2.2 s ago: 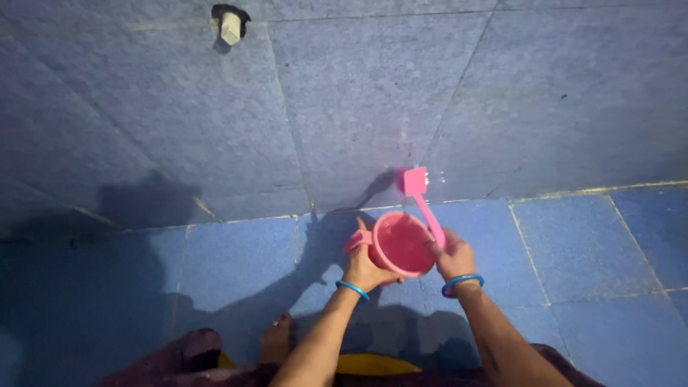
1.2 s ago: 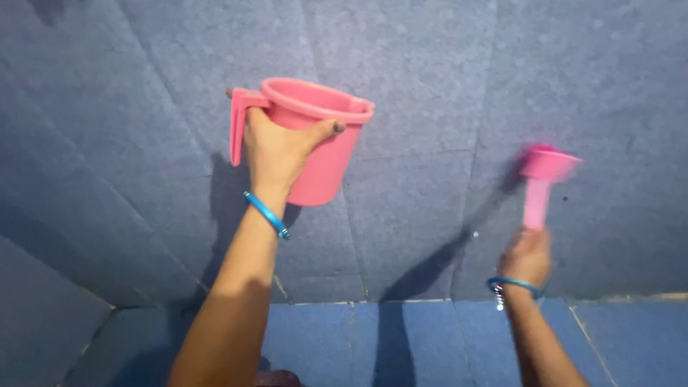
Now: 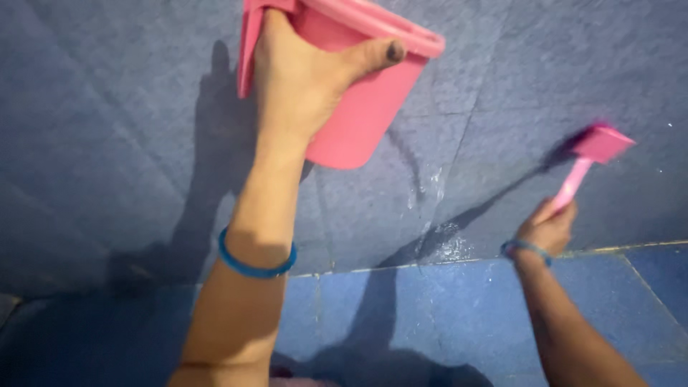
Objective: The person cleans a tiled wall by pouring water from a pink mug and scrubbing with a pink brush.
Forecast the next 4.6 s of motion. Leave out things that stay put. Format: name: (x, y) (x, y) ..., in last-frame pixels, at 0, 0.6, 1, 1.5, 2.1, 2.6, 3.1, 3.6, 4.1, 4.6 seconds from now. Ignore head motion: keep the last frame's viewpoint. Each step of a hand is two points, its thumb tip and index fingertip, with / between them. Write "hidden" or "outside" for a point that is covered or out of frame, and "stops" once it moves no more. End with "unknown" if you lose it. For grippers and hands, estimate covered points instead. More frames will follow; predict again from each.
pink plastic mug: (349, 77) (377, 90) (380, 139) (346, 196) (375, 183) (372, 173) (328, 194) (334, 192) (350, 192) (359, 181)
pink scrub brush: (584, 164) (505, 182) (588, 159) (533, 152) (564, 173) (595, 133) (523, 138) (452, 196) (406, 202) (432, 259)
left hand: (398, 44)/outside (411, 73)/(347, 6) (404, 155)/(349, 100) (370, 200)/(317, 166) (410, 186)/(353, 152) (398, 170)/(341, 136) (347, 197)/(296, 163) (352, 195)/(297, 164) (370, 197)/(321, 164) (379, 197)/(333, 162)
right hand: (539, 199)/(550, 197) (480, 223)/(489, 219) (529, 189)/(540, 188) (506, 201)/(523, 196) (512, 205)/(521, 204) (541, 172)/(552, 167) (503, 185)/(520, 175) (465, 231)/(473, 225) (432, 234)/(440, 227) (467, 241)/(435, 246)

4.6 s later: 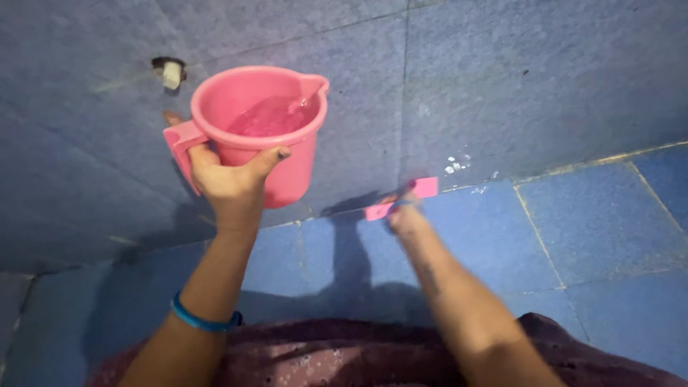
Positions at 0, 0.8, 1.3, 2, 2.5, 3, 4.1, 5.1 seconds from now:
pink plastic mug: (259, 132) (256, 140) (271, 136) (278, 129) (279, 126) (195, 133) (219, 124) (207, 146)
pink scrub brush: (406, 197) (499, 120) (504, 101) (518, 151) (485, 187) (353, 155) (503, 65) (350, 198)
left hand: (286, 149)/(224, 114) (282, 151)/(195, 111) (293, 152)/(211, 111) (298, 160)/(222, 106) (297, 157)/(238, 107) (218, 138)/(139, 102) (248, 115)/(167, 81) (234, 135)/(133, 105)
right hand: (441, 173)/(409, 182) (453, 141)/(440, 144) (457, 131)/(447, 138) (499, 152)/(482, 153) (484, 174)/(468, 176) (384, 181)/(390, 173) (452, 119)/(460, 118) (365, 208)/(371, 201)

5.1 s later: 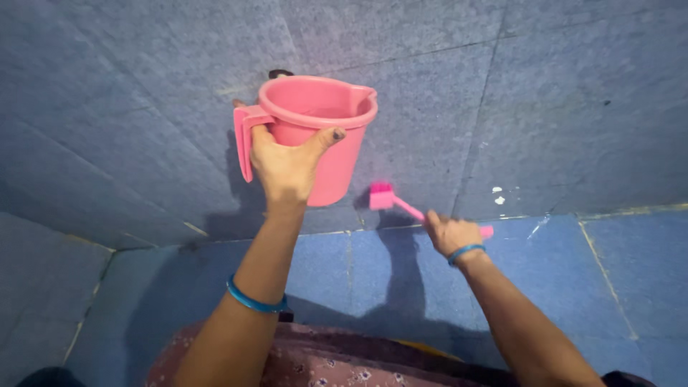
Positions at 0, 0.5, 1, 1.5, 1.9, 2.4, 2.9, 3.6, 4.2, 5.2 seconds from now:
pink plastic mug: (315, 137) (311, 134) (263, 149) (301, 153) (293, 149) (324, 157) (370, 159) (372, 193) (364, 204) (379, 225)
pink scrub brush: (409, 209) (576, 189) (476, 66) (373, 176) (566, 175) (574, 188) (451, 250) (378, 255) (416, 251) (368, 281)
left hand: (339, 129)/(265, 97) (338, 130)/(279, 98) (284, 138)/(229, 117) (335, 131)/(270, 114) (312, 135)/(268, 111) (335, 159)/(292, 119) (376, 178)/(346, 142) (380, 204)/(349, 171) (375, 219)/(341, 186) (392, 249)/(357, 201)
right hand: (423, 220)/(429, 214) (560, 183)/(554, 188) (465, 131)/(473, 132) (401, 195)/(409, 192) (525, 196)/(527, 200) (545, 189)/(535, 194) (454, 250)/(469, 254) (399, 277)/(401, 274) (416, 281)/(412, 265) (384, 295)/(384, 295)

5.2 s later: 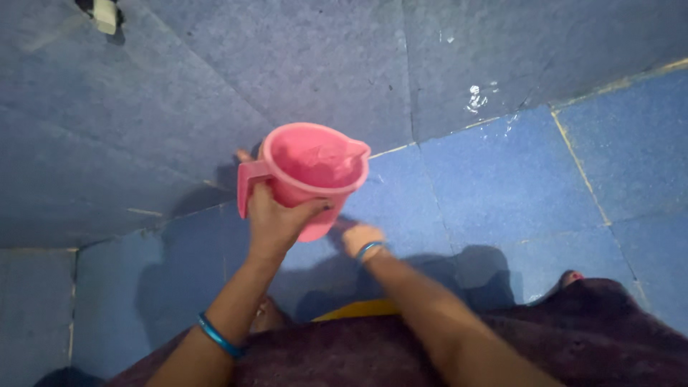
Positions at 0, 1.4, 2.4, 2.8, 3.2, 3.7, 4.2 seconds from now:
pink plastic mug: (312, 177) (307, 181) (293, 189) (288, 177) (319, 137) (293, 171) (245, 264)
pink scrub brush: (342, 224) (354, 223) (421, 184) (485, 166) (361, 280) (348, 320) (408, 221)
left hand: (331, 202)/(280, 154) (330, 194)/(275, 158) (319, 202)/(261, 158) (317, 188)/(260, 150) (341, 180)/(296, 130) (316, 211)/(269, 170) (268, 277)/(240, 247)
right hand: (360, 234)/(361, 233) (367, 231)/(366, 222) (433, 213)/(438, 212) (483, 194)/(490, 186) (416, 255)/(422, 245) (417, 247)/(424, 238) (421, 247)/(429, 241)

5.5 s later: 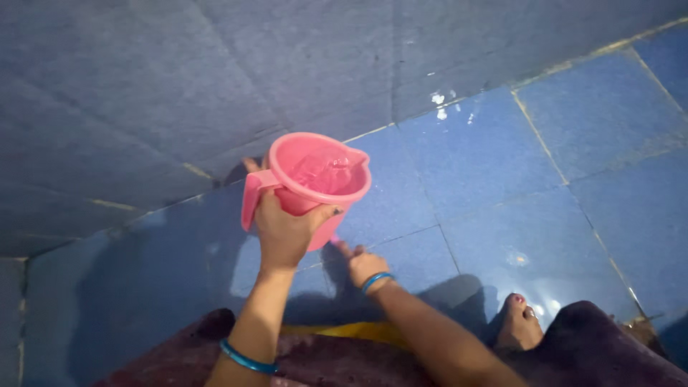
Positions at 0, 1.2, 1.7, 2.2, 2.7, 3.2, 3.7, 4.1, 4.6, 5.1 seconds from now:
pink plastic mug: (316, 186) (310, 202) (285, 200) (290, 186) (279, 184) (277, 178) (254, 183) (267, 184) (240, 192) (241, 209)
pink scrub brush: (339, 244) (548, 195) (493, 197) (344, 213) (574, 138) (324, 204) (550, 114) (349, 167) (508, 97) (337, 168)
left hand: (342, 205)/(288, 166) (344, 211)/(256, 164) (320, 203)/(258, 170) (324, 194)/(245, 154) (310, 197)/(258, 168) (298, 192)/(257, 175) (274, 192)/(235, 176) (286, 194)/(245, 177) (262, 205)/(203, 188) (265, 222)/(219, 207)
right hand: (368, 255)/(355, 232) (529, 219)/(535, 215) (494, 230)/(495, 230) (374, 239)/(365, 219) (552, 157)/(560, 151) (343, 218)/(335, 199) (540, 140)/(545, 131) (331, 200)/(333, 193) (509, 131)/(518, 112) (360, 192)/(356, 180)

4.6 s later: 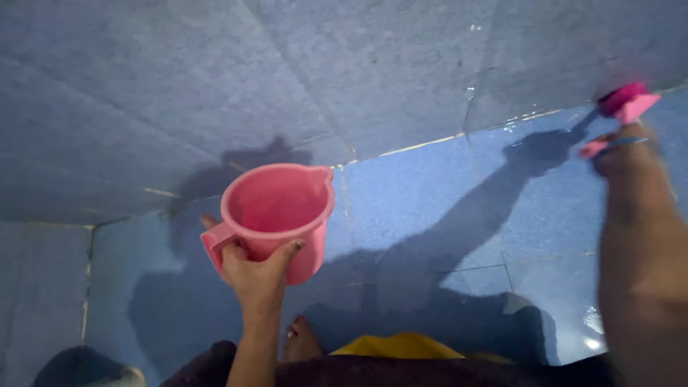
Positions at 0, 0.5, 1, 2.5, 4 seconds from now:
pink plastic mug: (277, 220) (277, 243) (287, 252) (379, 246) (366, 249)
pink scrub brush: (619, 118) (388, 179) (423, 210) (542, 219) (676, 273)
left hand: (300, 240)/(239, 211) (301, 264)/(253, 238) (318, 265)/(273, 236) (420, 258)/(352, 216) (413, 262)/(326, 212)
right hand: (613, 161)/(630, 138) (410, 210)/(407, 195) (435, 256)/(438, 227) (552, 256)/(560, 268) (664, 291)/(676, 286)

